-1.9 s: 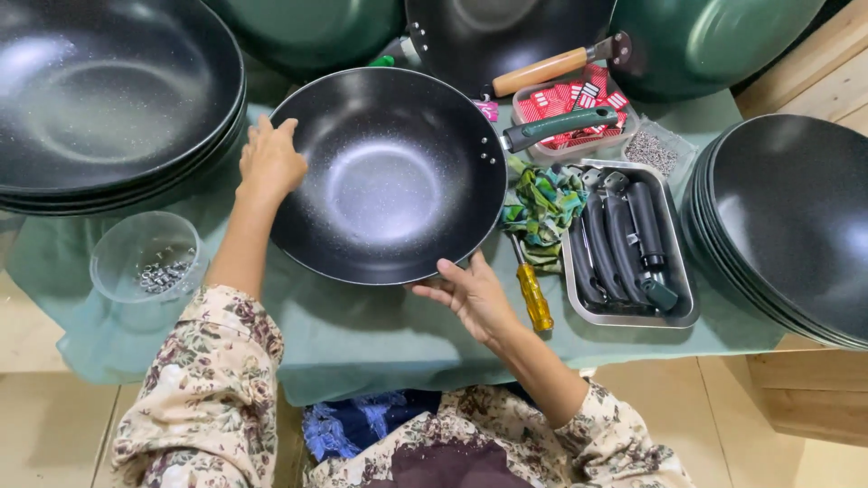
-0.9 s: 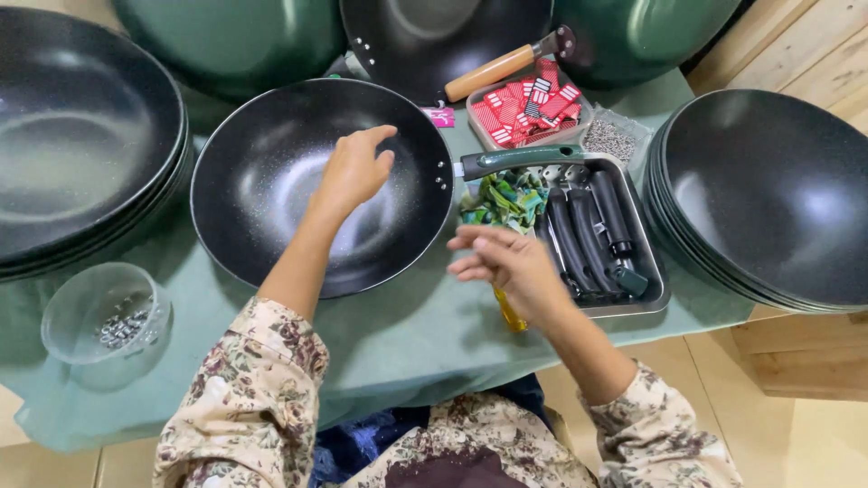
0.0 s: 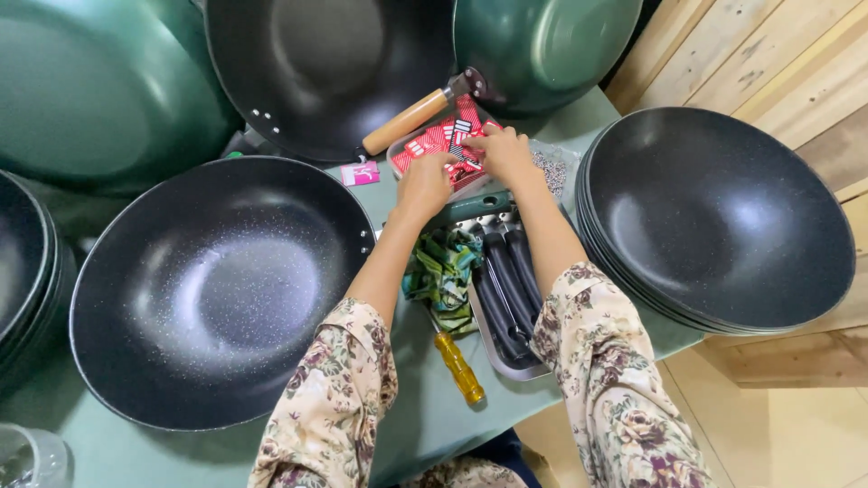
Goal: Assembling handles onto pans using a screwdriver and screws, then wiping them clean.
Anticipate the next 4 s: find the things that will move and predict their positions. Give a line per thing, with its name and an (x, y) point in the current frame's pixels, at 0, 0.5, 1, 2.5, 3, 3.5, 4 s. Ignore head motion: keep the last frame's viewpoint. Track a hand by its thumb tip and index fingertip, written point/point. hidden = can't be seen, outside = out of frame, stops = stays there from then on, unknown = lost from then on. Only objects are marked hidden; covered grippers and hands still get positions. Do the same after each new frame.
red striped tag with white back: hidden hidden (447, 160) (393, 305) (367, 355) (374, 374) (381, 369)
small metal ball chain: hidden hidden hidden hidden (415, 327) (398, 337) (404, 363)
left hand: (443, 171)/(459, 163) (444, 176)/(456, 167) (456, 177)/(439, 171) (408, 330)/(408, 296) (375, 355)/(396, 339) (382, 375)/(382, 342) (407, 367)/(407, 354)
right hand: (480, 157)/(465, 145) (477, 138)/(473, 135) (457, 162)/(450, 152) (479, 179)/(475, 180) (420, 321)/(411, 324) (416, 337)/(411, 332) (417, 361)/(410, 359)

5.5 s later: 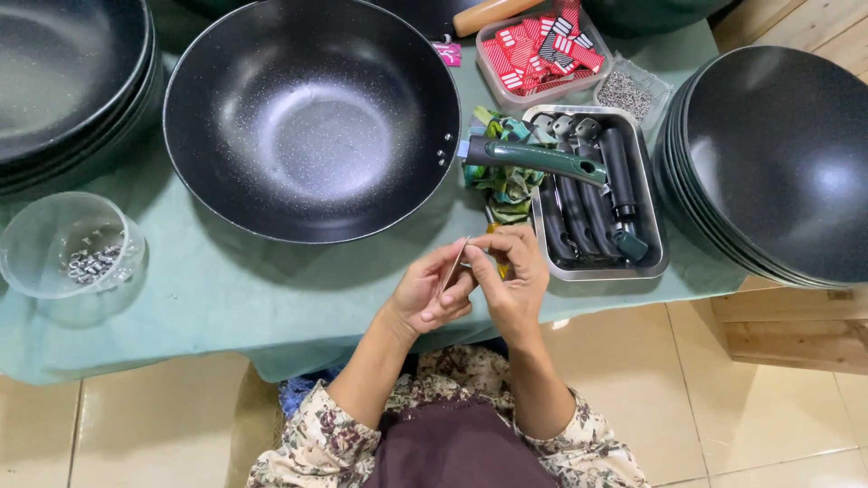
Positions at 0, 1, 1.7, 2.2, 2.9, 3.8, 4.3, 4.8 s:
red striped tag with white back: (449, 271) hidden hidden (556, 228) (562, 216) (570, 216) (569, 225) (568, 233)
small metal ball chain: (465, 252) (494, 237) (553, 210) (576, 216) hidden hidden hidden hidden
left hand: (458, 246)/(485, 250) (490, 239)/(489, 233) (525, 205)/(524, 203) (562, 226)/(558, 227) (569, 209)/(565, 207) (565, 208)/(561, 204) (584, 215)/(579, 213) (579, 229)/(574, 223)
right hand: (470, 247)/(473, 241) (495, 241)/(496, 231) (569, 217)/(571, 213) (613, 194)/(609, 186) (587, 199)/(602, 188) (578, 197)/(596, 172) (593, 203)/(596, 176) (582, 199)/(574, 193)

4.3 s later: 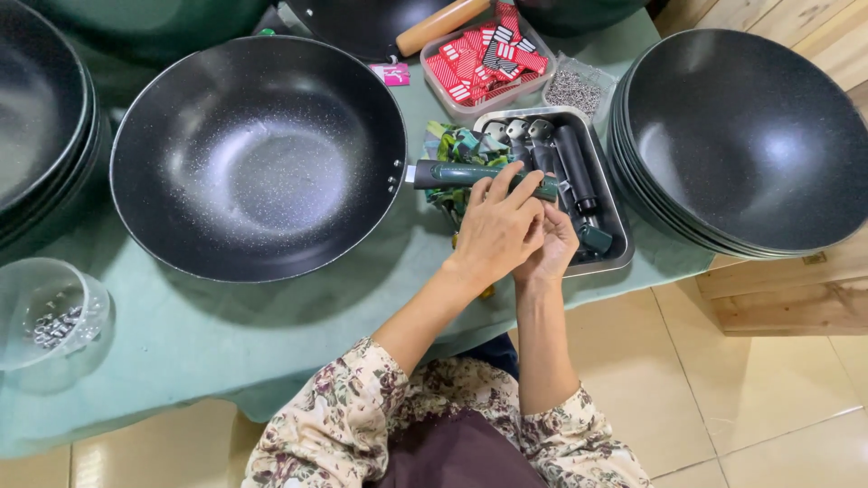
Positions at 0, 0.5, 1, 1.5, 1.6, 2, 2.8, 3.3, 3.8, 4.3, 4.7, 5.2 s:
red striped tag with white back: (526, 229) (527, 238) (521, 238) (522, 238) (521, 238) (513, 220) (518, 227) (521, 231) (515, 236) (518, 255) (513, 253) (512, 230)
left hand: (538, 218)/(533, 217) (537, 232)/(531, 226) (535, 233)/(529, 226) (532, 232)/(529, 227) (531, 231)/(529, 228) (511, 212)/(510, 210) (518, 218)/(516, 216) (524, 209)/(527, 207) (525, 221)/(528, 204) (525, 214)/(526, 211) (518, 211)/(517, 208) (520, 211)/(517, 210)
right hand: (545, 206)/(544, 179) (535, 202)/(527, 197) (538, 202)/(567, 180) (533, 200)/(538, 182) (532, 199)/(537, 183) (530, 195)/(532, 189) (523, 218)/(526, 212) (529, 216)/(531, 213) stops

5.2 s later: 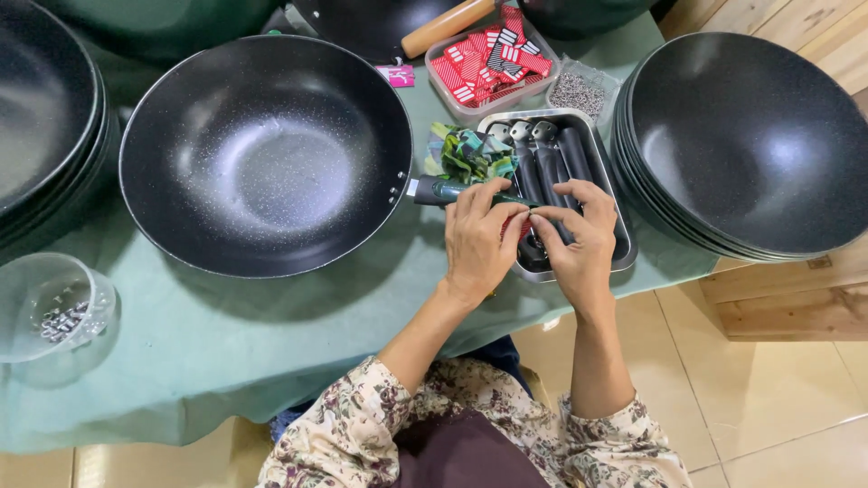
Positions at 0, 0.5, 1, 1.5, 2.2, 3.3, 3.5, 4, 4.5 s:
red striped tag with white back: (517, 230) (525, 231) (525, 230) (521, 229) (514, 228) (487, 229) stops
green patterned cloth: (468, 156) (468, 156) (468, 156) (468, 156) (468, 156) (468, 156) (468, 156) (467, 177) (502, 123)
left hand: (524, 212)/(521, 211) (524, 215)/(522, 213) (524, 215)/(521, 215) (522, 218)/(521, 215) (525, 215)/(522, 213) (497, 206)/(495, 198) (468, 215)/(470, 220) (443, 205)/(452, 205) (437, 200)/(450, 202)
right hand: (536, 215)/(537, 212) (537, 213)/(541, 208) (533, 211)/(537, 207) (532, 214)/(533, 210) (540, 214)/(536, 216) (552, 196)/(546, 191) (553, 175)/(549, 170) (478, 182)/(449, 158) (528, 90)/(504, 67)

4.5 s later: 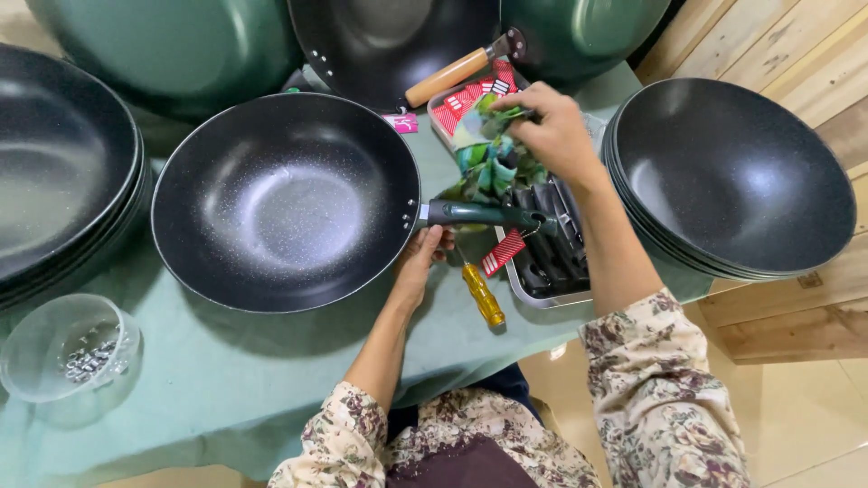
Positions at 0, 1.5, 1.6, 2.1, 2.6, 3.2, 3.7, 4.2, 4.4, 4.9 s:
red striped tag with white back: (503, 252) (503, 252) (503, 252) (503, 252) (503, 252) (503, 252) (503, 252) (495, 255) (493, 250) outside
green patterned cloth: (494, 156) (462, 203) (441, 204) (512, 195) (510, 197) (445, 206) (433, 209) (498, 202) (478, 198) (514, 190)
left hand: (438, 228)/(449, 230) (439, 245)/(447, 211) (438, 243)/(445, 212) (440, 247)/(450, 213) (439, 247)/(448, 214) (439, 241)/(445, 214) (438, 243)/(447, 231) (491, 268)/(474, 236) (497, 254)/(478, 237) (461, 249)/(468, 235)
right hand: (515, 127)/(492, 108) (456, 218)/(431, 168) (440, 223)/(414, 171) (494, 215)/(478, 168) (492, 204)/(469, 179) (448, 218)/(427, 173) (427, 223)/(405, 177) (485, 215)/(467, 168) (448, 217)/(427, 176) (496, 207)/(472, 173)

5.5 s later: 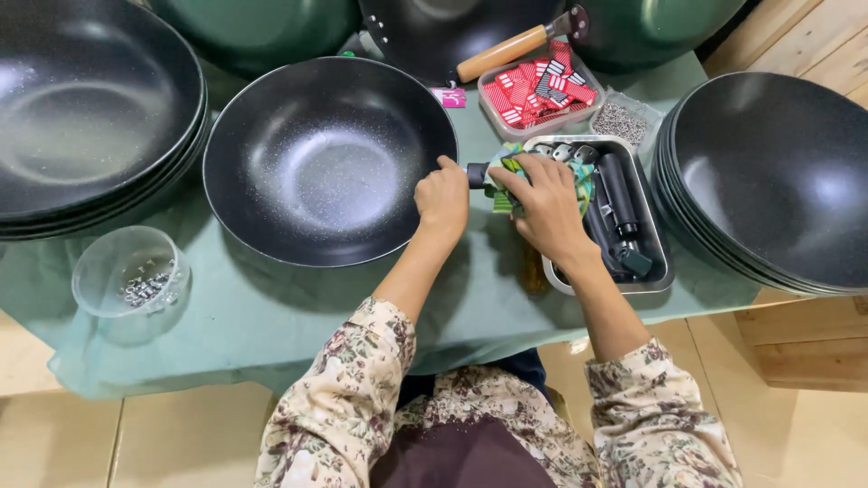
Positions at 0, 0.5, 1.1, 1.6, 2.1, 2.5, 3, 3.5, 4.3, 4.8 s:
green wok with black interior and green handle: (331, 161) (360, 156) (420, 90) (373, 89) (391, 93) (391, 99) (399, 87) (386, 101) (385, 101) (394, 84)
green patterned cloth: (534, 182) (483, 266) (499, 208) (465, 213) (465, 214) (463, 214) (463, 214) (456, 213) (460, 212) (470, 216)
left hand: (446, 180)/(441, 165) (464, 165)/(467, 158) (408, 83)/(404, 86) (271, 91)/(276, 108) (271, 102)/(291, 105) (285, 92)/(296, 89) (315, 71)/(308, 59) (291, 86)/(286, 81) (268, 108)/(287, 125) (271, 102)/(289, 119)
right hand: (519, 198)/(492, 170) (486, 275)/(488, 250) (496, 217)/(532, 184) (457, 208)/(481, 179) (455, 210)/(487, 183) (443, 215)/(482, 185) (444, 215)/(487, 185) (433, 215)/(474, 182) (449, 212)/(477, 198) (481, 208)/(500, 205)

